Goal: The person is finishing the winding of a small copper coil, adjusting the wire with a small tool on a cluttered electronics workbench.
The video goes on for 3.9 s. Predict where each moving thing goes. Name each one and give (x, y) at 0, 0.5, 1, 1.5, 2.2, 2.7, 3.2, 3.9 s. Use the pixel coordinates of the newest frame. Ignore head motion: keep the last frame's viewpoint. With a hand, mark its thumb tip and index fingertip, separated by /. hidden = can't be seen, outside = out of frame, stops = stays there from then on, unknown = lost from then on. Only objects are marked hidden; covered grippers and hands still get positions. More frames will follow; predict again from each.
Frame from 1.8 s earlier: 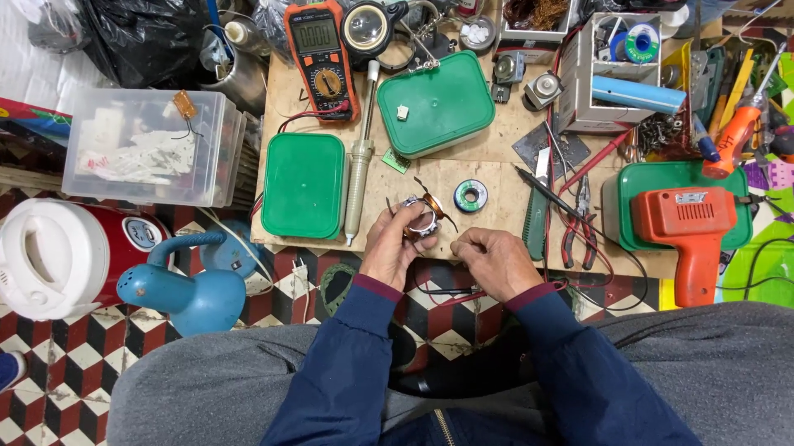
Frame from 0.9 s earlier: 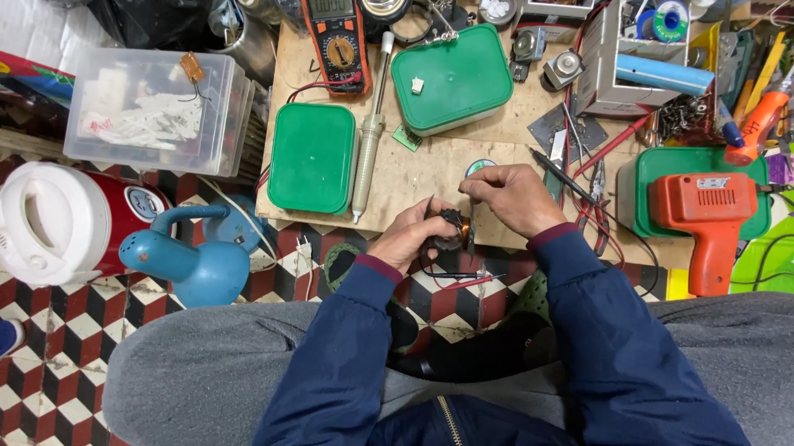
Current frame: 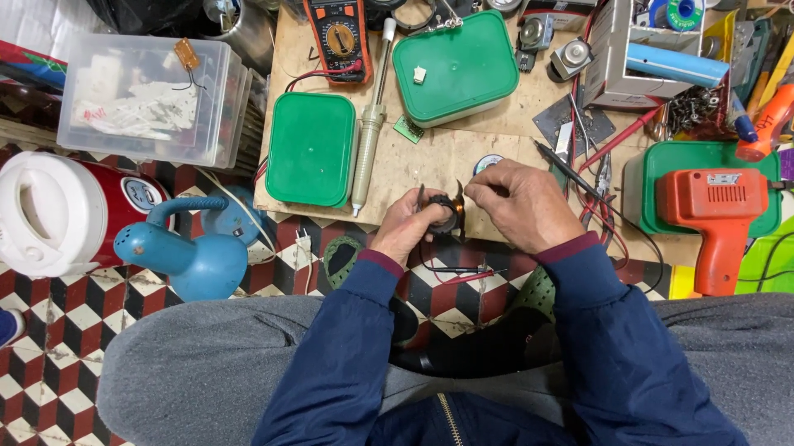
small black bobbin with copper coil windings: (442, 212) (432, 203) (432, 199) (430, 197) (429, 199) (424, 194) (430, 200) (431, 203)
left hand: (447, 213)/(443, 198) (434, 192)/(430, 189) (430, 187)/(426, 189) (421, 181)/(424, 187) (418, 182)/(426, 189) (414, 179)/(428, 189) (421, 189)/(439, 204) (425, 197)/(435, 208)
right hand: (477, 191)/(468, 196) (465, 210)/(462, 221) (462, 212)/(457, 221) (463, 213)/(462, 215) (456, 209)/(447, 210) (458, 201)/(457, 189) (458, 195)/(454, 178) (460, 200)/(451, 182)

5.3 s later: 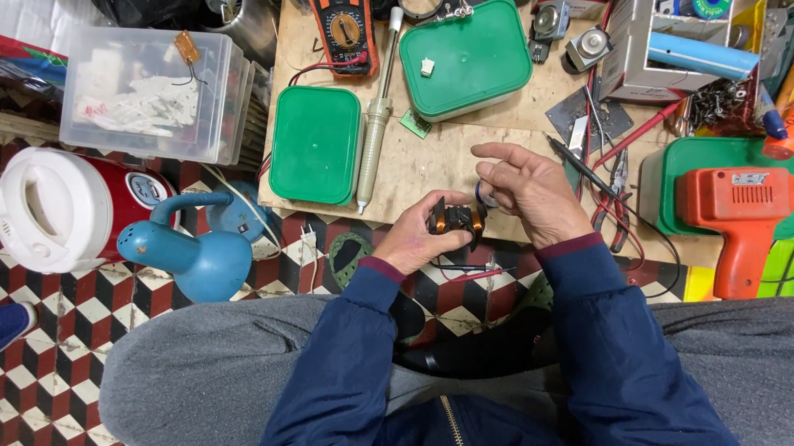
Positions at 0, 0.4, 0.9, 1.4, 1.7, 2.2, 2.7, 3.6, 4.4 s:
small black bobbin with copper coil windings: (454, 219) (443, 213) (427, 196) (425, 194) (424, 195) (423, 197) (421, 194) (444, 224) (447, 224)
small solder spool with green and white label: (486, 195) (486, 195) (486, 195) (486, 195) (486, 195) (486, 195) (486, 195) (486, 195) (482, 215)
left hand: (469, 240)/(464, 198) (456, 228)/(452, 197) (441, 203)/(431, 178) (434, 189)/(428, 175) (432, 185)/(424, 182) (422, 171)/(424, 179) (412, 164)/(426, 183) (443, 194)/(449, 204) (452, 198)/(458, 204)
right hand: (481, 167)/(479, 150) (474, 175)/(472, 157) (464, 205)/(457, 190) (458, 214)/(458, 203) (462, 210)/(461, 197) (452, 207)/(454, 187) (449, 206)/(447, 188) (464, 177)/(462, 164) (498, 211)/(511, 172)

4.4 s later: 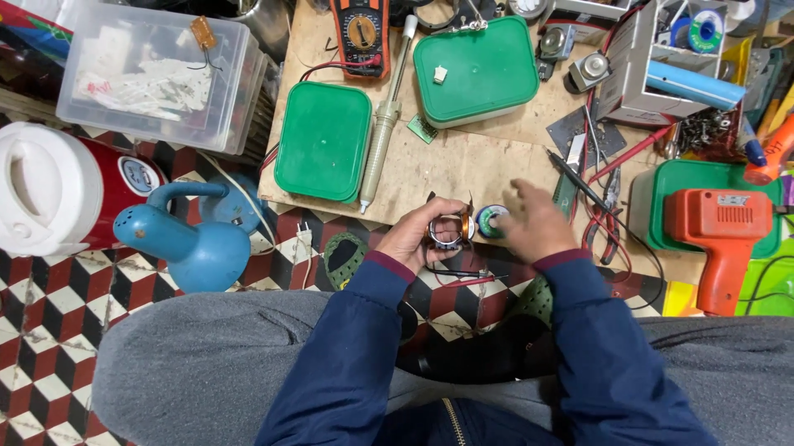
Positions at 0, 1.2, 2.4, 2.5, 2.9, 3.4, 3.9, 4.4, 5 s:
small black bobbin with copper coil windings: (450, 228) (465, 213) (477, 204) (476, 205) (461, 197) (454, 190) (451, 187) (456, 182) (496, 225)
small solder spool with green and white label: (493, 221) (516, 180) stops
left hand: (458, 203)/(461, 209) (483, 194)/(483, 192) (489, 220)/(487, 183) (488, 222)/(487, 185) (478, 212)/(464, 182) (463, 189)/(457, 176) (448, 168)/(452, 172) (447, 160)/(456, 170) (507, 229)/(501, 212)
right hand: (499, 219)/(512, 182) (529, 137)/(535, 148) (542, 131)/(528, 134) (540, 139)/(528, 139) (530, 198)/(521, 201) (529, 223)/(521, 225) (523, 218)/(521, 222) (526, 222)/(516, 219) (525, 184)/(520, 183)

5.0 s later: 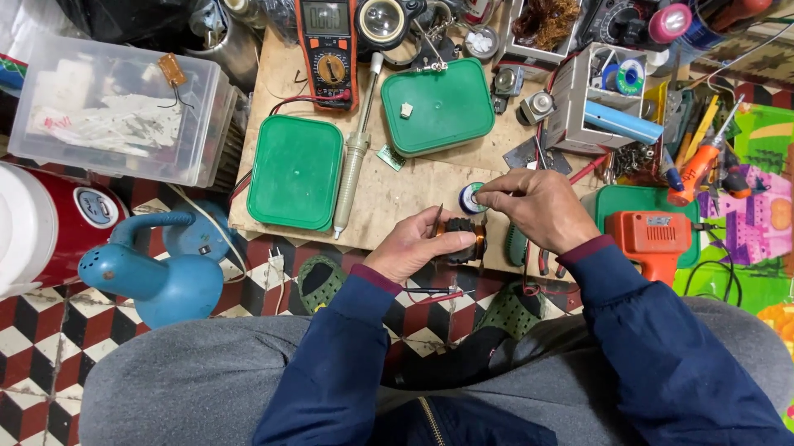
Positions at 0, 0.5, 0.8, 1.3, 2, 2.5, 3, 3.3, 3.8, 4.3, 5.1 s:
small black bobbin with copper coil windings: (460, 238) (452, 232) (438, 218) (431, 213) (434, 215) (463, 246) (451, 240) (441, 230) (430, 222) (429, 219) (436, 224)
left hand: (470, 241)/(464, 225) (466, 246)/(455, 212) (458, 229)/(443, 201) (435, 202)/(426, 198) (431, 193)/(432, 198) (473, 249)/(463, 232) (465, 244)/(451, 229) (456, 229)/(441, 219) (438, 212)/(424, 213) (429, 202)/(423, 210) (433, 202)/(436, 212)
right hand: (483, 199)/(479, 198) (487, 210)/(476, 207) (486, 226)/(480, 225) (479, 233)/(475, 233) (472, 235)/(464, 234) (484, 208)/(476, 206) (482, 212)/(474, 211) (477, 223)/(473, 221) (470, 238)/(467, 236) (472, 238)/(468, 239) (476, 230)/(467, 234)

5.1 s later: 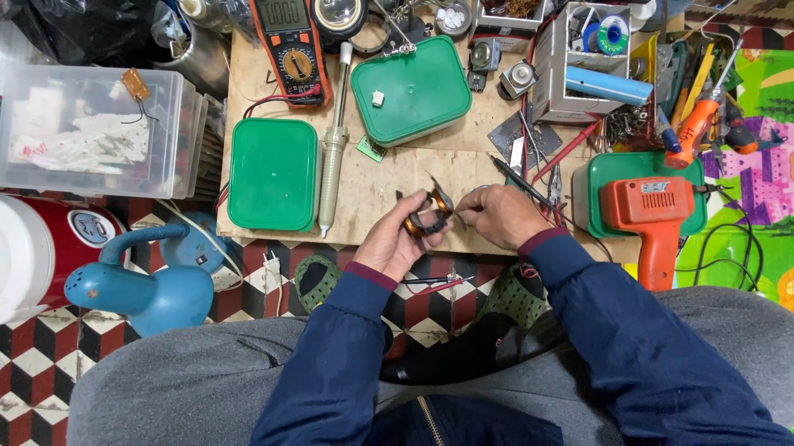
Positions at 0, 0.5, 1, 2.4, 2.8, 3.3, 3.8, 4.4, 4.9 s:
small black bobbin with copper coil windings: (426, 214) (446, 240) (439, 237) (413, 212) (445, 239) (436, 236) (422, 223) (424, 218) (409, 212)
left hand: (419, 192)/(426, 202) (450, 230)/(444, 225) (448, 231)/(436, 226) (404, 191)/(409, 199) (447, 222)/(444, 221) (446, 227)/(434, 224) (433, 215)/(418, 218) (426, 204)/(419, 209) (404, 195)/(398, 205)
right hand: (469, 217)/(461, 221) (470, 185)/(464, 183) (471, 181)/(461, 185) (458, 233)/(454, 239) (468, 196)/(458, 198) (462, 190)/(457, 191) (459, 211)/(456, 213) (457, 219)/(457, 226) (452, 228)/(450, 237)

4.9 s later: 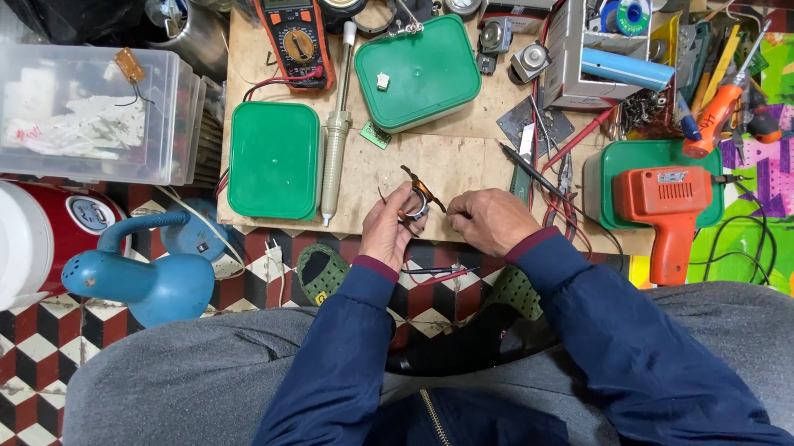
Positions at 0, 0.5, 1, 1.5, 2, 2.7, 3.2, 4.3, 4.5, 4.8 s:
small black bobbin with copper coil windings: (413, 202) (410, 203) (433, 224) (431, 222) (420, 208) (413, 200) (409, 197) (427, 229) (423, 224) (417, 215)
left hand: (408, 184)/(402, 195) (403, 181)/(404, 191) (436, 204)/(435, 204) (439, 213)/(429, 210) (438, 210)/(422, 189) (416, 189)/(409, 184) (401, 179)/(402, 182) (435, 222)/(423, 220) (432, 217)/(421, 217) (423, 202)/(414, 203)
right hand: (456, 219)/(455, 228) (454, 220)/(448, 227) (457, 198)/(447, 199) (455, 173)/(449, 172) (463, 177)/(454, 184) (455, 215)/(456, 223) (455, 224)/(448, 230) (457, 192)/(452, 189) (454, 200)/(450, 200) (455, 215)/(452, 227)

